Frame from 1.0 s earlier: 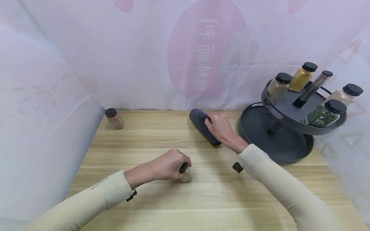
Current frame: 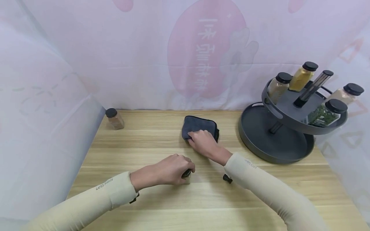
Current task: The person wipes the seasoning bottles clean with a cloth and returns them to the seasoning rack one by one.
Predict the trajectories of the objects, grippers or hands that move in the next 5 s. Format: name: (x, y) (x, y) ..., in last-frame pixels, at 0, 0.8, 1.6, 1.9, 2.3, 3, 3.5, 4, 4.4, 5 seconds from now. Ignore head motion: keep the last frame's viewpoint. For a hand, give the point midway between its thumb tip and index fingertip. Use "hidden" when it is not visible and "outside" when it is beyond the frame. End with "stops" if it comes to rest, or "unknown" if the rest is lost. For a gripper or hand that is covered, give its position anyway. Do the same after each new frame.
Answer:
dark grey cloth: (199, 127) (198, 136) stops
seasoning bottle with beige powder: (187, 176) (185, 174) (185, 173) (185, 173) (190, 163) (219, 131) (240, 122) (248, 122) (253, 124) (255, 131)
left hand: (186, 176) (186, 173) (183, 176) (183, 176) (188, 167) (217, 134) (237, 125) (245, 125) (250, 128) (251, 134)
right hand: (184, 138) (183, 143) (226, 137) (241, 139) (249, 146) (258, 154) (261, 156) stops

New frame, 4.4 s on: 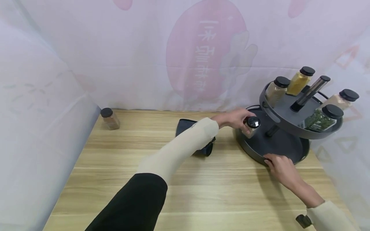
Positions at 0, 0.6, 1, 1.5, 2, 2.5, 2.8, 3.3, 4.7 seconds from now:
seasoning bottle with beige powder: (251, 127) (252, 134) stops
left hand: (247, 130) (248, 136) (247, 138) (247, 138) (246, 134) (239, 121) (232, 115) (202, 112) (123, 132)
right hand: (259, 159) (258, 159) (259, 159) (260, 160) (259, 159) (257, 159) (256, 159) (256, 156) (246, 152)

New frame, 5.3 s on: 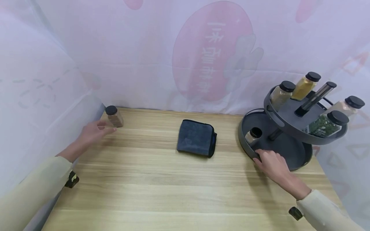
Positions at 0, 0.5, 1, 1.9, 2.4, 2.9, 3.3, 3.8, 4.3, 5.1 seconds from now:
seasoning bottle with brown powder: (114, 117) (114, 116) (114, 116) (114, 116) (114, 114) (123, 115) (140, 123) (163, 146) (172, 167) (174, 177)
left hand: (107, 125) (108, 118) (109, 117) (114, 117) (114, 115) (123, 117) (138, 127) (162, 150) (171, 171) (172, 181)

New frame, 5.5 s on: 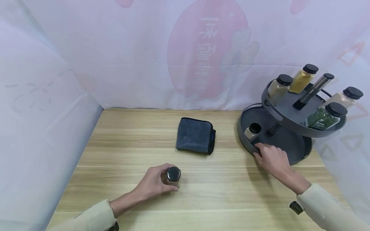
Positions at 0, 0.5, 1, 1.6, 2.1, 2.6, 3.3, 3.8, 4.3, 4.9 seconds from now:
dark grey cloth: (195, 135) (195, 135) (195, 135) (195, 135) (196, 132) (197, 131) (198, 133) (203, 139) (204, 144) (204, 145)
seasoning bottle with brown powder: (173, 176) (174, 177) (173, 176) (174, 176) (174, 176) (175, 174) (171, 153) (181, 143) (186, 143) (190, 142)
left hand: (173, 179) (174, 179) (174, 180) (175, 180) (175, 180) (175, 178) (168, 161) (171, 153) (176, 151) (180, 149)
right hand: (250, 149) (238, 149) (210, 148) (184, 149) (180, 144) (183, 141) (198, 126) (204, 130) (203, 135) (201, 138)

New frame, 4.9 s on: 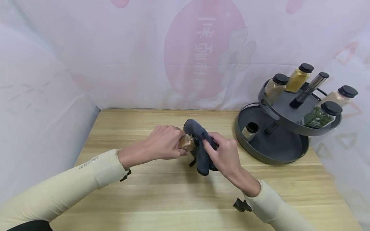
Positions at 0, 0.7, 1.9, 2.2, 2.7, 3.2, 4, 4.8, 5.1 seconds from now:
dark grey cloth: (201, 146) (202, 141) (204, 142) (205, 152) (204, 152) (204, 154) (208, 147) (215, 145) (215, 147)
seasoning bottle with brown powder: (187, 142) (189, 142) (191, 144) (193, 142) (192, 145) (192, 144) (191, 146) (177, 153) (175, 158)
left hand: (177, 150) (179, 149) (179, 150) (181, 149) (180, 152) (181, 152) (182, 155) (177, 158) (174, 163)
right hand: (199, 138) (202, 141) (204, 144) (206, 141) (205, 144) (205, 144) (210, 139) (220, 137) (221, 138)

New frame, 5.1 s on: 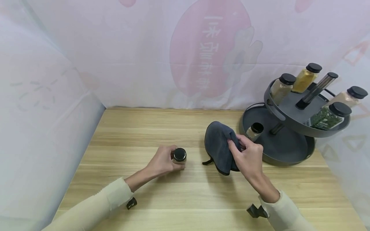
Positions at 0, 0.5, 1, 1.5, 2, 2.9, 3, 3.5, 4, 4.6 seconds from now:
dark grey cloth: (220, 147) (220, 148) (218, 150) (217, 150) (215, 151) (204, 153) (203, 152) (204, 149) (205, 146) (205, 150)
seasoning bottle with brown powder: (179, 157) (179, 160) (178, 160) (178, 160) (178, 158) (188, 148) (190, 147) (192, 144) stops
left hand: (179, 162) (177, 165) (179, 162) (178, 163) (179, 163) (189, 154) (190, 154) (192, 151) stops
right hand: (225, 138) (223, 139) (221, 140) (221, 141) (218, 142) (203, 145) stops

